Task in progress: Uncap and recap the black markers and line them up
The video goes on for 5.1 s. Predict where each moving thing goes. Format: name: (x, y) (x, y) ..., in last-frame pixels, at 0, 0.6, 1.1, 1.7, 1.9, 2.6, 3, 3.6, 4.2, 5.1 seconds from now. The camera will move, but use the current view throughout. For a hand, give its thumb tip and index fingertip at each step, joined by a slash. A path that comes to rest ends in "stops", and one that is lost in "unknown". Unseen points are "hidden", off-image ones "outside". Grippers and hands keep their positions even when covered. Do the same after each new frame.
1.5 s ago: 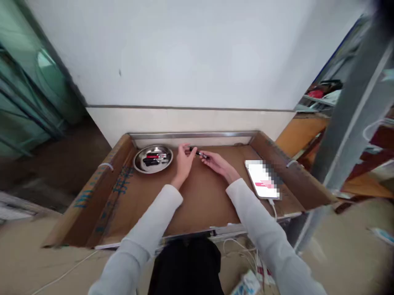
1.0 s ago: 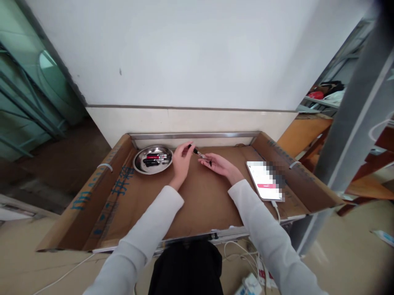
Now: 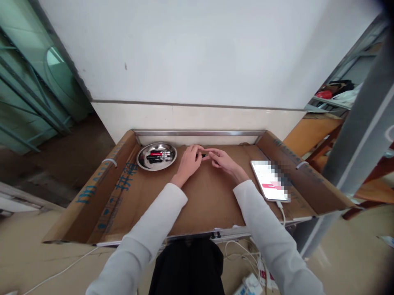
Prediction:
black marker: (157, 160) (157, 160) (157, 160) (157, 160) (157, 160) (157, 160) (158, 159) (202, 155) (194, 144) (205, 160)
left hand: (199, 155)/(204, 152) (207, 158)/(208, 158) (201, 160)/(201, 159) (198, 157)/(200, 156) (180, 152)/(183, 149) (153, 161)/(154, 158) (157, 162)/(157, 160) (199, 156)/(202, 154) (186, 137)/(185, 134) (202, 165)/(203, 162)
right hand: (208, 152)/(204, 151) (208, 149)/(203, 149) (211, 162)/(204, 154) (222, 164)/(214, 161) (222, 160)/(217, 156) (212, 160)/(208, 160) (211, 154)/(206, 152) (210, 147)/(203, 148) (208, 153)/(204, 151) (210, 166)/(206, 161)

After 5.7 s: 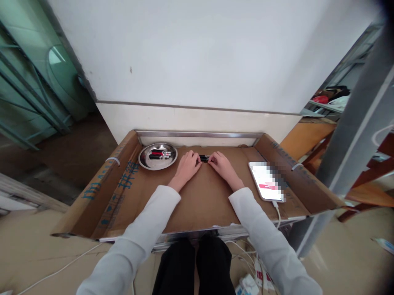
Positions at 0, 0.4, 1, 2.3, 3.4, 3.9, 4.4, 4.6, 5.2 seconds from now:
black marker: (158, 157) (158, 157) (159, 157) (196, 149) (207, 165) (205, 165) (201, 167) stops
left hand: (201, 163)/(199, 162) (184, 151)/(184, 149) (158, 160)/(156, 157) (190, 142)/(190, 143) (206, 170)/(207, 169) (203, 162)/(202, 159) (161, 156)/(159, 151) (165, 156)/(159, 153) (170, 148)/(169, 149)
right hand: (211, 162)/(209, 162) (204, 165)/(199, 164) (209, 161)/(203, 161) (211, 156)/(208, 153) (212, 170)/(209, 164) (214, 164)/(210, 162) (202, 168)/(200, 169) (205, 164)/(203, 165) (215, 153)/(211, 152)

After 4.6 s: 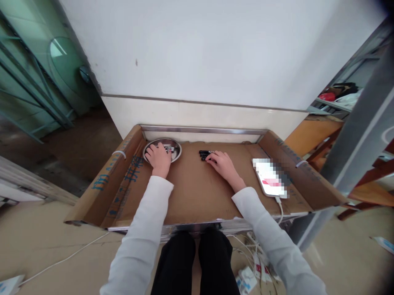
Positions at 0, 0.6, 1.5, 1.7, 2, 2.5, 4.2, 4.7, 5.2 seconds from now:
red marker: (169, 151) (172, 143) (204, 148) (200, 146) (215, 168) (211, 166) (214, 164) stops
black marker: (162, 149) (162, 149) (162, 149) (162, 149) (162, 149) (162, 149) (162, 149) (162, 149) (182, 145)
left hand: (170, 151)/(163, 148) (174, 143)/(173, 144) (197, 141)/(197, 138) (193, 139)/(192, 139) (212, 170)/(212, 170) (207, 168)/(209, 164) unknown
right hand: (209, 160)/(207, 161) (220, 149)/(216, 148) (213, 155)/(209, 153) (217, 153)/(214, 150) (226, 151)/(223, 147) (213, 171)/(209, 164) (213, 165)/(211, 165) (168, 149)/(167, 147) (187, 144)/(187, 145)

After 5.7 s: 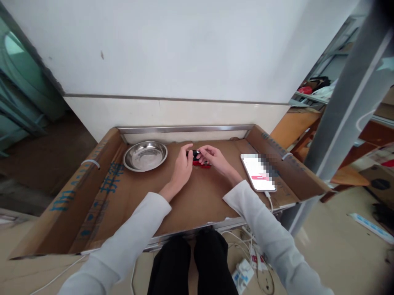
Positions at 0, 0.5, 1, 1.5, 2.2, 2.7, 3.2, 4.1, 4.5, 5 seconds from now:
black marker: (196, 153) (196, 156) (196, 155) (200, 163) (197, 169) (198, 170) (202, 170) stops
small black marker cap: hidden hidden (206, 163) (215, 154) (204, 165) (196, 175) stops
left hand: (191, 151)/(192, 146) (194, 152)/(195, 141) (188, 148)/(192, 143) (195, 157)/(197, 158) (189, 168)/(193, 173) (185, 166)/(191, 172) (180, 159)/(185, 152) (178, 155)/(182, 155) (174, 152)/(179, 150) (190, 173)/(196, 174)
right hand: (202, 150)/(199, 152) (201, 156)/(194, 160) (202, 155)/(194, 159) (212, 150)/(208, 145) (204, 173)/(193, 161) (206, 167)/(200, 153) (222, 159)/(219, 152) (220, 159)/(219, 152) (220, 159)/(219, 152) (217, 164)/(212, 164)

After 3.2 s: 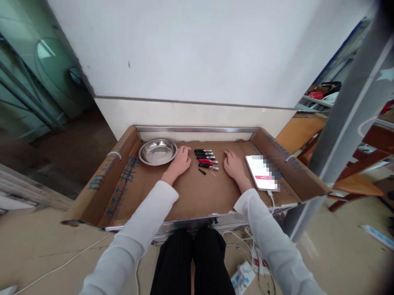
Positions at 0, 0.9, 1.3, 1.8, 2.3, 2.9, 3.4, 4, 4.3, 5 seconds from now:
small black marker cap: (202, 171) (202, 171) (202, 171) (202, 171) (196, 167) (206, 154) (219, 151) (215, 153) stops
left hand: (188, 157)/(193, 150) (186, 153)/(190, 153) (183, 150)/(187, 148) (197, 169)/(203, 170) (204, 168)/(205, 168) (206, 159)/(204, 153) (205, 175)/(205, 173) (204, 172)/(209, 170) (205, 156)/(207, 156) (204, 155)/(205, 152)
right hand: (227, 159)/(225, 152) (226, 158)/(224, 152) (225, 158)/(224, 152) (222, 163)/(218, 162) (215, 175)/(210, 174) (211, 157)/(207, 154) (220, 152)/(219, 151) (217, 155)/(214, 153) (217, 154)/(214, 150) (214, 154)/(214, 154)

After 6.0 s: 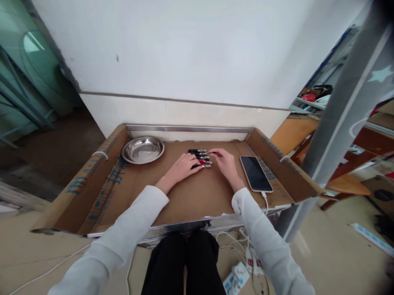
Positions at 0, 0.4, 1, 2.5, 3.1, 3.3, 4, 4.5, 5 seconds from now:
red marker: (203, 162) (203, 162) (203, 162) (203, 162) (203, 162) (203, 162) (199, 163) (196, 156) (173, 169)
black marker: (202, 166) (200, 156) (197, 154) (174, 154) stops
small black marker cap: (212, 153) (212, 153) (207, 159) hidden hidden hidden hidden hidden hidden
left hand: (201, 167)/(201, 165) (198, 160)/(198, 159) (194, 156)/(196, 152) (196, 164)/(196, 166) (199, 162)/(197, 162) (198, 160)/(198, 159) (201, 167)/(204, 161) (195, 160)/(198, 156) (170, 170)/(173, 166)
right hand: (214, 154)/(210, 153) (213, 154)/(208, 152) (206, 162)/(206, 142) (204, 164)/(204, 165) (202, 164)/(199, 163) (203, 163)/(199, 163) (214, 157)/(210, 158) (209, 160)/(207, 143) (211, 162)/(205, 160)

